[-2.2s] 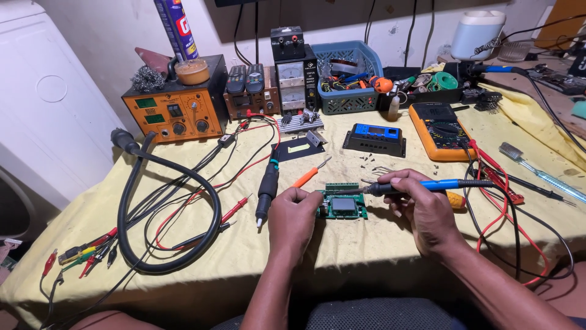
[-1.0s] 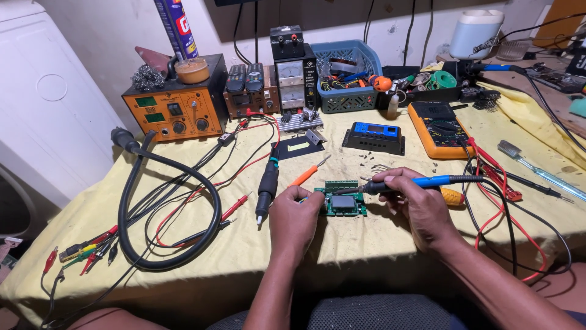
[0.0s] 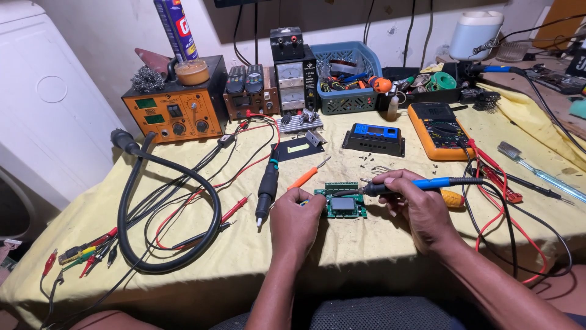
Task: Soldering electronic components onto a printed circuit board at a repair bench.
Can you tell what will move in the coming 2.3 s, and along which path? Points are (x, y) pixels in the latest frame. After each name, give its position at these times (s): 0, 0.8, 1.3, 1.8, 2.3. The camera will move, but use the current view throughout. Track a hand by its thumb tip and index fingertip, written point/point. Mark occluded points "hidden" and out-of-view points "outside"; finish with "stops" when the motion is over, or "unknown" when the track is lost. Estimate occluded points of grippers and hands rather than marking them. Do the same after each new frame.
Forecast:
blue-handled soldering iron: (411, 185) (411, 185) (414, 184) (426, 183) (421, 174)
right hand: (386, 182)/(376, 178) (385, 182)/(375, 178) (390, 181)/(379, 177) (408, 171)/(394, 169) (404, 161)/(400, 163)

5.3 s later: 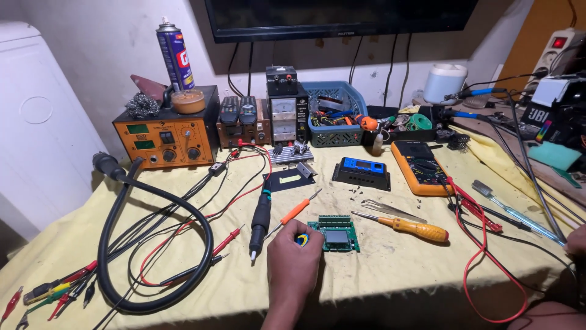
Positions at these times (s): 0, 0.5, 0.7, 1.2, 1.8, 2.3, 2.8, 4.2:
green circuit board with LCD: (335, 235) (335, 235) (335, 235) (335, 235) (335, 235) (335, 235) (335, 241) (321, 215)
blue and yellow solder spool: (302, 240) (300, 241) (296, 240) (287, 243) (297, 239) (305, 235) (390, 194) (424, 213)
left hand: (314, 237)/(314, 244) (311, 236)/(309, 247) (308, 234)/(308, 243) (304, 221)/(308, 230) (322, 223)/(327, 249) (320, 224)/(311, 211) (318, 230)/(306, 215) (326, 227)/(319, 216)

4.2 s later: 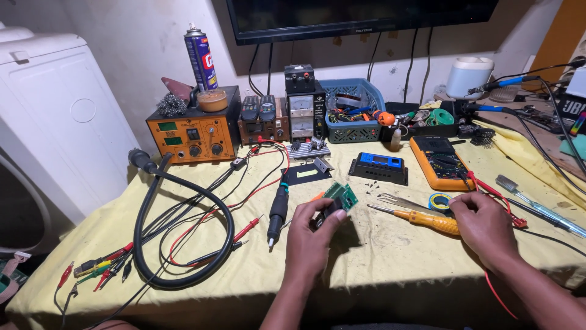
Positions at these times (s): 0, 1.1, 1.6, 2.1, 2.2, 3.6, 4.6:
green circuit board with LCD: (336, 201) (339, 213) (353, 228) (347, 216) stops
left hand: (341, 212)/(335, 203) (316, 199)/(335, 206) (339, 202)/(343, 219) (317, 191)/(335, 198) (331, 200)/(338, 200) (340, 212)/(341, 208) (327, 195)/(334, 222)
right hand: (455, 202)/(450, 208) (454, 203)/(449, 207) (425, 189)/(412, 191) (364, 208)/(362, 215) (368, 207)/(364, 212) (366, 211)/(362, 226) (364, 218)/(356, 213)

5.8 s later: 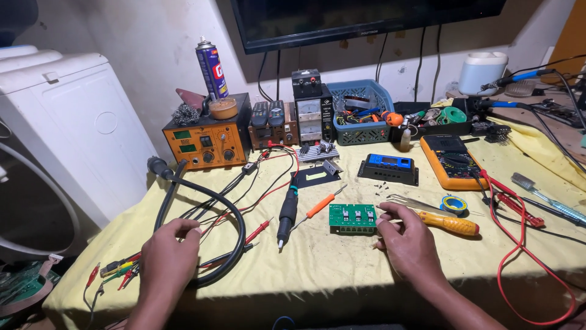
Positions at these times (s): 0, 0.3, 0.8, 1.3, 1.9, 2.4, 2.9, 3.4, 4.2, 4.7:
green circuit board with LCD: (353, 218) (353, 218) (353, 218) (353, 218) (353, 218) (353, 218) (353, 218) (353, 218) (363, 202) (346, 219)
thick black hot-air hose: (242, 229) (241, 226) (205, 197) (227, 226) stops
black test probe: (226, 257) (226, 257) (226, 257) (234, 251) (257, 215) (324, 266) (320, 271) hidden hidden hidden
red test probe: (256, 232) (256, 232) (256, 232) (256, 232) (265, 231) (272, 230) (274, 235) stops
black and teal desoldering pump: (288, 210) (288, 210) (288, 210) (288, 210) (288, 210) (288, 210) (290, 210) (410, 193) (478, 205) (480, 201)
left hand: (193, 230)/(201, 230) (245, 243)/(242, 235) (200, 241)/(216, 224) (233, 253)/(234, 248) (260, 223)/(267, 213) (314, 237)/(321, 238) (287, 225)/(278, 226) (396, 234)/(386, 219) (378, 223)/(359, 185) (348, 238)/(333, 202)
right hand: (381, 220)/(378, 207) (381, 221)/(375, 208) (381, 221)/(376, 210) (380, 221)/(373, 211) (378, 224)/(371, 213) (367, 225)/(358, 225) (379, 219)/(368, 218) (389, 199)/(389, 193) (480, 220)/(487, 203) (472, 205)/(476, 183)

